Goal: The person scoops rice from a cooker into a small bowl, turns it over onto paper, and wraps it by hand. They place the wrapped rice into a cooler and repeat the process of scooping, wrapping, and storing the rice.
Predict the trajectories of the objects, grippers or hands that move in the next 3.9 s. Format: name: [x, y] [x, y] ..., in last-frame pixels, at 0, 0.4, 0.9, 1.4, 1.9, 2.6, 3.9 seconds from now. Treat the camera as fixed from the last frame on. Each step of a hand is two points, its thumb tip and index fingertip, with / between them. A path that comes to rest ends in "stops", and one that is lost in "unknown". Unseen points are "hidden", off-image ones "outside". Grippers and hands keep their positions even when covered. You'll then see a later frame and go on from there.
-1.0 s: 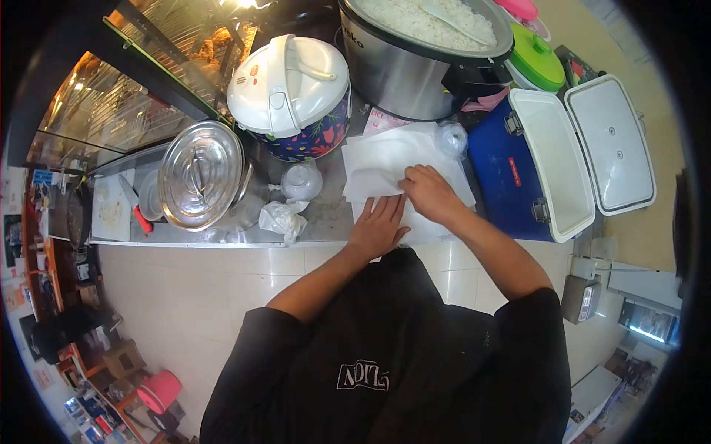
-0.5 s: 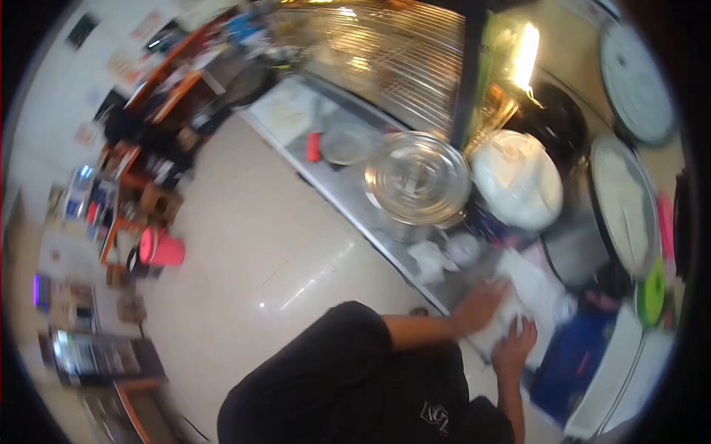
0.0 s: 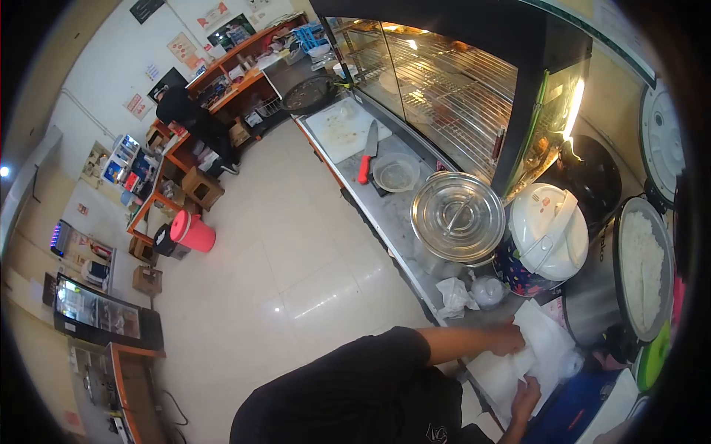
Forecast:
rice portion wrapped in white paper: [522, 360] [526, 362] [519, 364] [530, 349] [546, 341] [527, 397] outside
white wrapping paper sheet: [548, 335] [548, 335] [548, 335] [548, 335] [548, 335] [548, 335] [531, 358]
left hand: [509, 352]/[509, 352] [522, 342]/[526, 338] [504, 367]/[515, 350] [536, 334]/[518, 333] [547, 326]/[543, 337] [517, 409]/[544, 375] [516, 370]/[523, 356]
right hand: [522, 383]/[524, 378] [529, 374]/[542, 362] [518, 381]/[521, 379] [525, 366]/[526, 368] [528, 359]/[550, 353] [531, 401]/[536, 386] outside

